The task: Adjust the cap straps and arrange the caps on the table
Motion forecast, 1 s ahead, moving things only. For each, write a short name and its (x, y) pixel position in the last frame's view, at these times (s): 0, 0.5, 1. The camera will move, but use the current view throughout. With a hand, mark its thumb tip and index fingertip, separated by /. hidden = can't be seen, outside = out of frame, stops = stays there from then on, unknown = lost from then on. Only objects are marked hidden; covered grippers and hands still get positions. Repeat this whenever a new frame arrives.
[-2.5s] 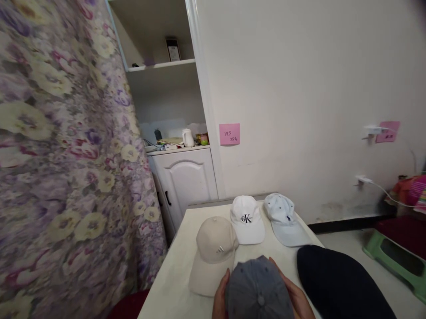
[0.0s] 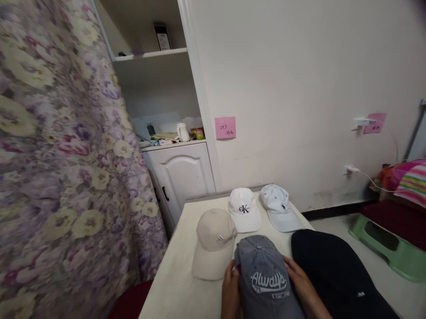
gray cap with white Always lettering: (266, 276) (264, 265) (262, 270)
left hand: (240, 268)/(239, 261) (243, 254)/(242, 243) (238, 260)/(235, 253)
right hand: (282, 261)/(278, 256) (278, 249)/(272, 233) (275, 254)/(273, 246)

